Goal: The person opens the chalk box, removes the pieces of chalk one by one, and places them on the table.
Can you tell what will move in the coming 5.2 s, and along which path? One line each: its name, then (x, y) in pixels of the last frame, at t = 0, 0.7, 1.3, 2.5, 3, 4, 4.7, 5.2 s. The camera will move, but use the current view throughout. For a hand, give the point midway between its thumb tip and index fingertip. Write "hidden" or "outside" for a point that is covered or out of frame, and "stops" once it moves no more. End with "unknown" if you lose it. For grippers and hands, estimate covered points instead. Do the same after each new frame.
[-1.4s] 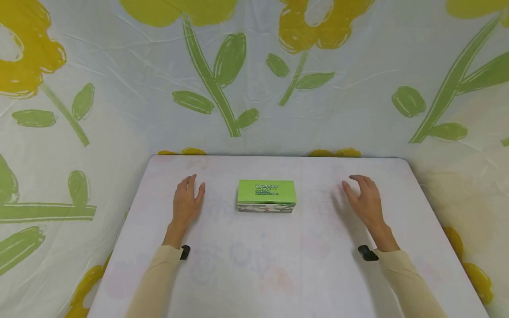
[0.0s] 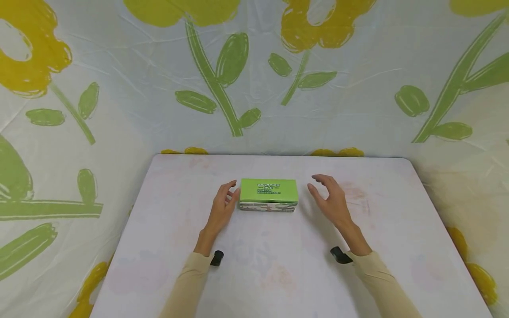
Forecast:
left hand: (246, 186) (256, 194) (256, 195) stops
right hand: (319, 182) (301, 186) (294, 192) (285, 200) (285, 198) (288, 197) (305, 200) (309, 193)

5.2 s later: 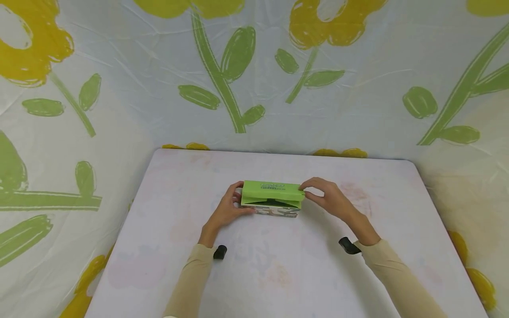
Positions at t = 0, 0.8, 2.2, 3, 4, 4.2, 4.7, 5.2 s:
right hand: (311, 193) (311, 182) (306, 172) (303, 179) (308, 180) (308, 185) (300, 199) (297, 198)

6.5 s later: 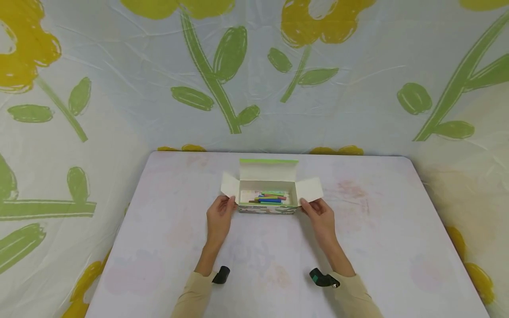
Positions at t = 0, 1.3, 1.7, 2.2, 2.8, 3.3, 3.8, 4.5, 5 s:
left hand: (242, 199) (244, 202) (249, 203) (254, 205) stops
right hand: (311, 200) (310, 205) (310, 204) (302, 208) (291, 203) (283, 193) (274, 193) (272, 200) (273, 198)

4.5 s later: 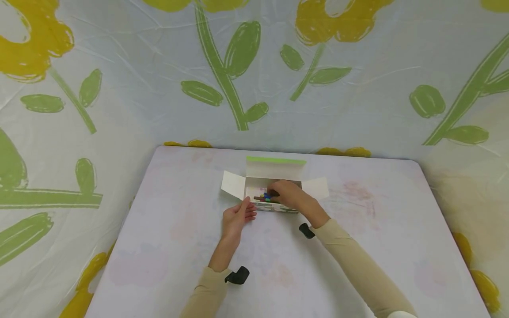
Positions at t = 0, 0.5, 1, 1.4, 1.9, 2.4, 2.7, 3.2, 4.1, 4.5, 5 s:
blue chalk stick: (269, 196) (271, 196) (283, 184) (301, 181) (328, 174) (348, 182) (346, 191) (341, 198) (345, 197) stops
right hand: (277, 199) (278, 196) (288, 185) (306, 175) (337, 165) (358, 176) (357, 185) (350, 191) (346, 172) (333, 169) (305, 179)

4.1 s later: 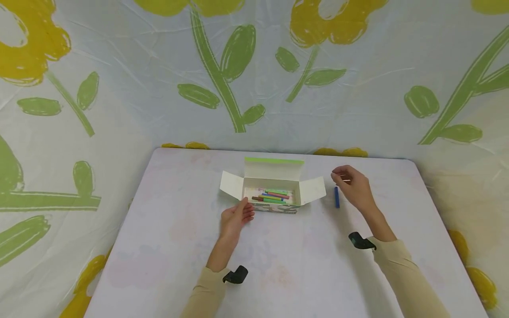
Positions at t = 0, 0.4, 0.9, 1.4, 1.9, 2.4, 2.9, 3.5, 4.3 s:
yellow-green chalk stick: (273, 201) (273, 201) (273, 201) (273, 201) (273, 201) (269, 201) (270, 196) (287, 185) (332, 173)
right hand: (342, 173) (328, 170) (301, 179) (281, 191) (277, 196) (278, 200) (279, 198) (297, 187) (341, 172)

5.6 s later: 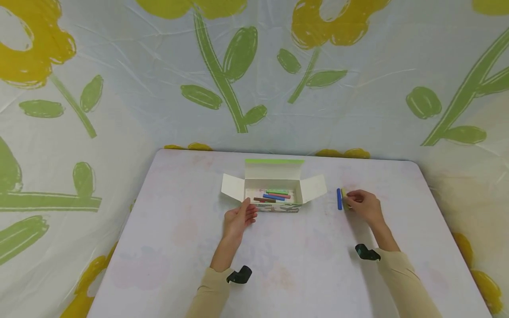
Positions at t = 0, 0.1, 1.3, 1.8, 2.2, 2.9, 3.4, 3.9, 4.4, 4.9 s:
right hand: (356, 197) (356, 196) (334, 167) (308, 176) (289, 186) (274, 197) (266, 198) (271, 198) stops

